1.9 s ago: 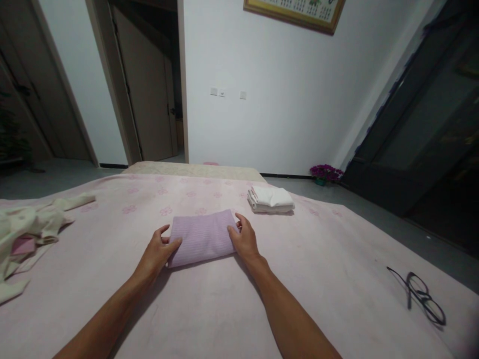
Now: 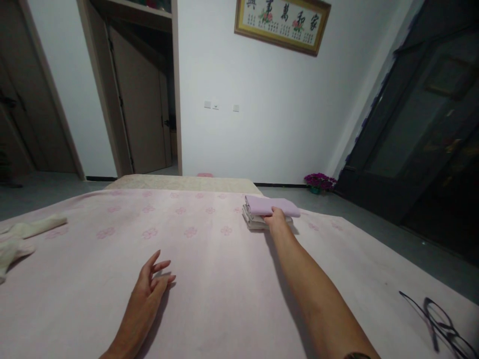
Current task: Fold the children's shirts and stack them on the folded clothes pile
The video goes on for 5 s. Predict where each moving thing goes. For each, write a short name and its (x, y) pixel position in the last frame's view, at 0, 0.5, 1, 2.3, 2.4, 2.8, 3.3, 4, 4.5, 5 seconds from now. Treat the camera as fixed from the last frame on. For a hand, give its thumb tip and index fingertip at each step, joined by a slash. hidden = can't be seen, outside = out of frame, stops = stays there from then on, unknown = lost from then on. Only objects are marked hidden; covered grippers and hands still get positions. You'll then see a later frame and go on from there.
cream patterned shirt with purple collar: (11, 238) (11, 238) (11, 238) (11, 238) (11, 238) outside outside (133, 280) (137, 275) (137, 275)
left hand: (170, 269)/(159, 252) (174, 272)/(164, 253) (172, 273)/(165, 255) (162, 270)/(160, 253) (154, 267)/(154, 250) outside unknown

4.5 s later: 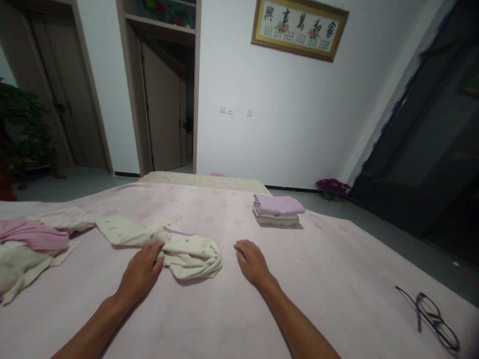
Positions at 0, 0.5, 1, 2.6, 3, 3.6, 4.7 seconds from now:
cream patterned shirt with purple collar: (172, 245) (172, 245) (172, 245) hidden (191, 276) (204, 262) (198, 259)
right hand: (241, 253)/(234, 248) (242, 253)/(235, 248) (241, 253)/(234, 248) (221, 252)/(216, 252) (202, 266)/(181, 268) (218, 241)/(216, 238) (255, 198)/(261, 204)

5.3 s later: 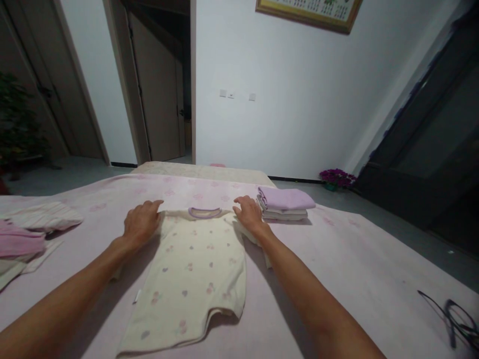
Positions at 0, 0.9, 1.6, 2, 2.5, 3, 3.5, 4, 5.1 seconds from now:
cream patterned shirt with purple collar: (192, 269) (203, 269) (198, 274) (198, 274) (196, 273) (194, 272) (195, 273) (195, 273) (198, 270)
left hand: (161, 211)/(163, 205) (189, 265)/(193, 248) (190, 265)/(193, 248) (147, 250)/(157, 233) unknown
right hand: (237, 209)/(235, 204) (248, 284)/(240, 258) (206, 251)/(212, 234) (216, 244)/(221, 229) (216, 244)/(220, 230) (216, 244)/(220, 229) (217, 244)/(221, 229) (232, 242)/(225, 231) (282, 237)/(273, 226)

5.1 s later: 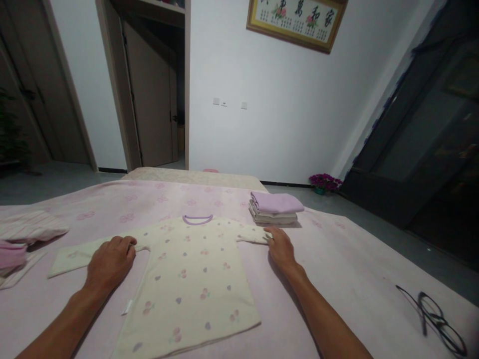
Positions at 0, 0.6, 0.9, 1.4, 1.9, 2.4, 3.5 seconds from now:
left hand: (133, 245)/(134, 244) (140, 243)/(142, 243) (180, 235)/(178, 226) (184, 229)/(181, 220) (188, 293)/(194, 264) outside/(176, 335) (74, 268)/(79, 264)
right hand: (273, 240)/(265, 230) (227, 229)/(230, 222) (201, 229)/(209, 219) (209, 222)/(218, 213) (188, 275)/(190, 253) outside/(181, 311) (153, 318)/(153, 284)

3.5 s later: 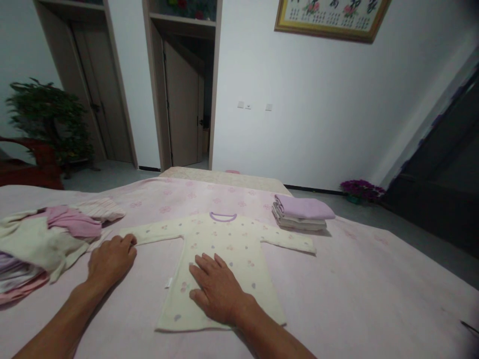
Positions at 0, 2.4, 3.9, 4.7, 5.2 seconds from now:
left hand: (132, 245)/(134, 242) (175, 230)/(179, 225) unknown
right hand: (191, 294)/(190, 267) (193, 292)/(191, 267) (195, 292)/(191, 269) (212, 253)/(212, 248) (228, 238)/(226, 236)

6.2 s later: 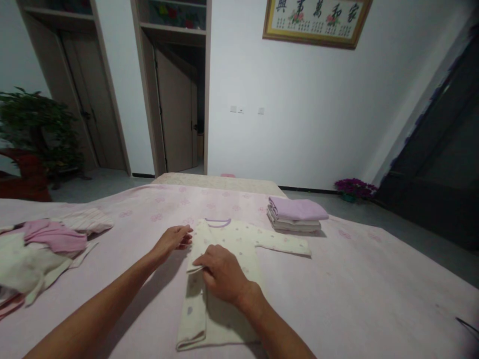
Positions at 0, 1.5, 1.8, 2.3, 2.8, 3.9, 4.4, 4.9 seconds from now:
left hand: (196, 226)/(194, 234) (206, 227)/(206, 221) (211, 235)/(204, 224) (221, 281)/(220, 259) (224, 288)/(227, 269) unknown
right hand: (207, 270)/(196, 267) (198, 310)/(199, 305) (189, 330)/(199, 320) (250, 291)/(243, 286) (302, 246)/(305, 240) (248, 269)/(244, 253) (234, 274)/(230, 261) unknown

